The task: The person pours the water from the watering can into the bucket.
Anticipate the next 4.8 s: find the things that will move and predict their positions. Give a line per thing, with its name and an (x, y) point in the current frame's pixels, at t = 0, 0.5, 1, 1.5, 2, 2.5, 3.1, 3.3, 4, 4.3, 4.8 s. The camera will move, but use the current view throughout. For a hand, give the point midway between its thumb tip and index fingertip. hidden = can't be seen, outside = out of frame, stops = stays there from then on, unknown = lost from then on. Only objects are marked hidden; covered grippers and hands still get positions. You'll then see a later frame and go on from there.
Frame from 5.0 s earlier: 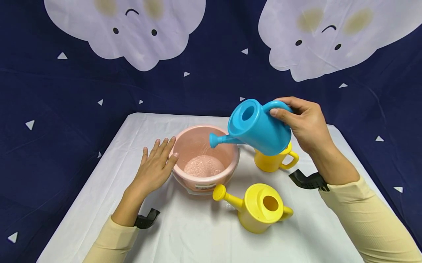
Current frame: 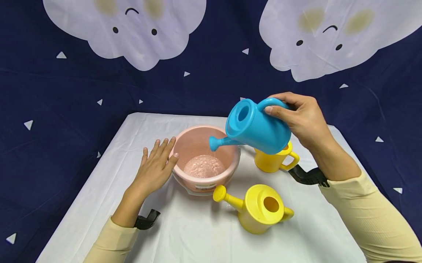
blue watering can: (258, 126) (257, 126) (256, 126) (256, 125) (254, 127) (252, 126) stops
right hand: (266, 105) (265, 104) (263, 104) (262, 103) (258, 105) (255, 103) (252, 103) (251, 103) (248, 101) (247, 100) unknown

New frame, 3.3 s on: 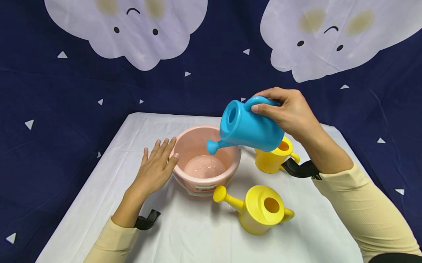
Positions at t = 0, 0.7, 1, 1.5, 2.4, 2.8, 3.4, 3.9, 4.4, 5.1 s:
blue watering can: (253, 126) (251, 125) (251, 125) (252, 125) (254, 124) (258, 124) (261, 125) (263, 124) (266, 123) (268, 125)

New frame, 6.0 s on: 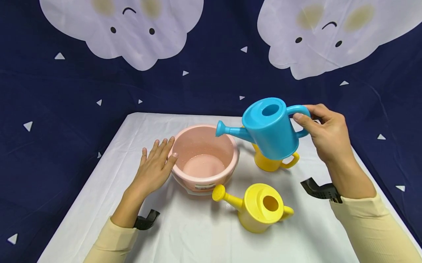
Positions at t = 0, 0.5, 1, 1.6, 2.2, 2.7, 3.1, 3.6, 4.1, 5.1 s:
blue watering can: (270, 129) (274, 131) (277, 133) (284, 136) (286, 143) (288, 149) (288, 150) (286, 155) (284, 159) (281, 166)
right hand: (295, 113) (300, 118) (305, 121) (314, 127) (315, 138) (316, 149) (316, 153) (313, 159) (309, 163) (305, 173)

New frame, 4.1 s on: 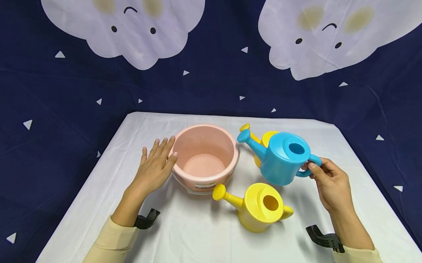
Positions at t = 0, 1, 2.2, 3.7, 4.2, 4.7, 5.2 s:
blue watering can: (284, 159) (281, 166) (280, 171) (276, 176) stops
right hand: (309, 163) (305, 173) (303, 179) (298, 186) (298, 186) (306, 178) (307, 170)

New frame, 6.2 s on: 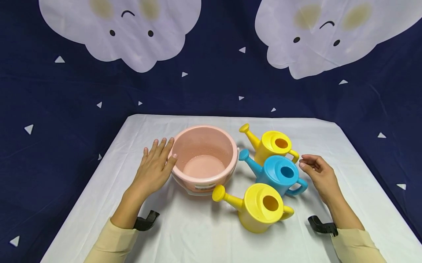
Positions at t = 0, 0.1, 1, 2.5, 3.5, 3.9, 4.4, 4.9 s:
right hand: (302, 160) (302, 160) (299, 156) (291, 153) (289, 156) (290, 155) (292, 153) (294, 152)

